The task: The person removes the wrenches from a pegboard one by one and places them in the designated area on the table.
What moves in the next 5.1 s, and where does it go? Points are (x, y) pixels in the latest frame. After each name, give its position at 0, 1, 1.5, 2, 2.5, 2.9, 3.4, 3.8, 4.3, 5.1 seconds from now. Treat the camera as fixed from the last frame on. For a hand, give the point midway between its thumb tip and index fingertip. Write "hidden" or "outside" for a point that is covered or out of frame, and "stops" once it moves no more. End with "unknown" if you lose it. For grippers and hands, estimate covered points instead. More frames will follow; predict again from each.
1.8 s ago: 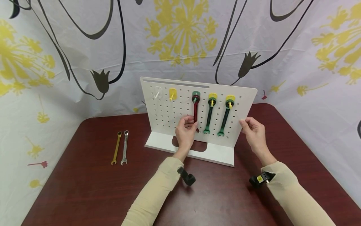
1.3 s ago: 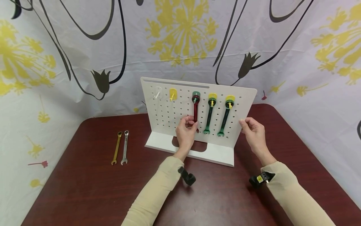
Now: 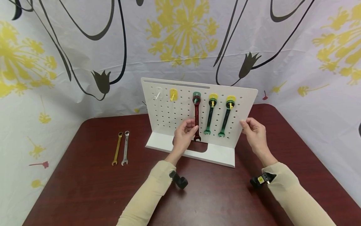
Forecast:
red wrench: (197, 119) (195, 124) (193, 127) (192, 129) (193, 129) (190, 128) (177, 134) (164, 136) (146, 138) (120, 144)
left hand: (200, 124) (198, 129) (195, 133) (194, 134) (195, 133) (192, 133) (178, 138) (166, 140) (149, 141) (123, 144)

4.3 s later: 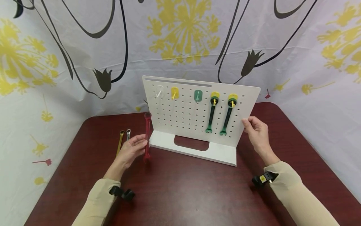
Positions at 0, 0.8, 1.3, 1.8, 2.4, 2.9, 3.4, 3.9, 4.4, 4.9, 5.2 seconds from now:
red wrench: (147, 136) (122, 142) (114, 144) (111, 147) stops
left hand: (150, 140) (124, 142) (116, 144) (114, 147) stops

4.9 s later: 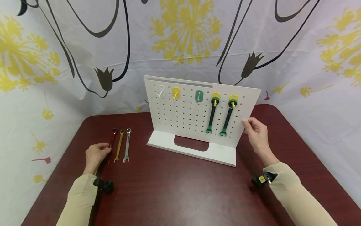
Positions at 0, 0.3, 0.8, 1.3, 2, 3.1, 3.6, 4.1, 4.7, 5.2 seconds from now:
green wrench: (212, 116) (212, 116) (212, 116) (212, 116) (212, 116) (212, 116) (213, 116) (215, 118) (215, 122) (214, 125)
left hand: (112, 148) (113, 148) (115, 138) (156, 126) (201, 126) (214, 122) (215, 121) (218, 123) (218, 128) (217, 131)

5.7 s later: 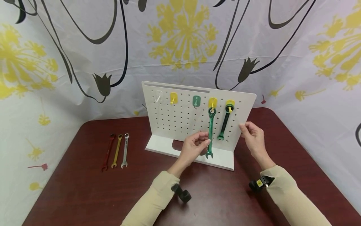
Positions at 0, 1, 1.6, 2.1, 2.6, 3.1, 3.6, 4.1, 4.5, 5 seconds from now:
green wrench: (210, 133) (210, 135) (196, 137) (174, 143) (153, 145) (132, 145) (117, 147) (105, 150) (101, 152) (99, 153)
left hand: (213, 138) (212, 139) (198, 142) (177, 147) (156, 148) (135, 147) (120, 147) (109, 149) (103, 152) (101, 153)

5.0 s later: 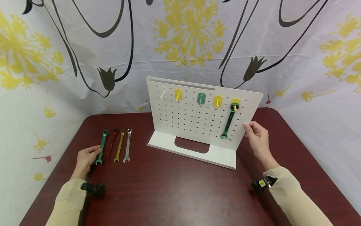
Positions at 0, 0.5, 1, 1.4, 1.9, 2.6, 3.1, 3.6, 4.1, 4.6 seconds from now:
left hand: (104, 148) (103, 148) (103, 148) (103, 149) (103, 148) (118, 136) (146, 131) (175, 131) (200, 133) (216, 132)

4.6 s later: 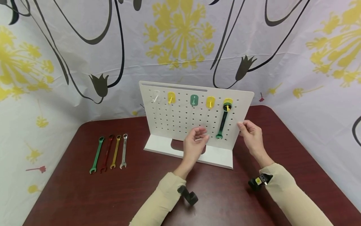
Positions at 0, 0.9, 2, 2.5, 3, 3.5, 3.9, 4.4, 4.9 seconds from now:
green wrench: (223, 121) (223, 121) (224, 121) (225, 120) (226, 121) (226, 121) (226, 122) (227, 126) (227, 129)
left hand: (210, 132) (225, 126) (227, 124) (227, 125) (228, 125) (228, 126) (229, 126) (229, 128) (229, 132)

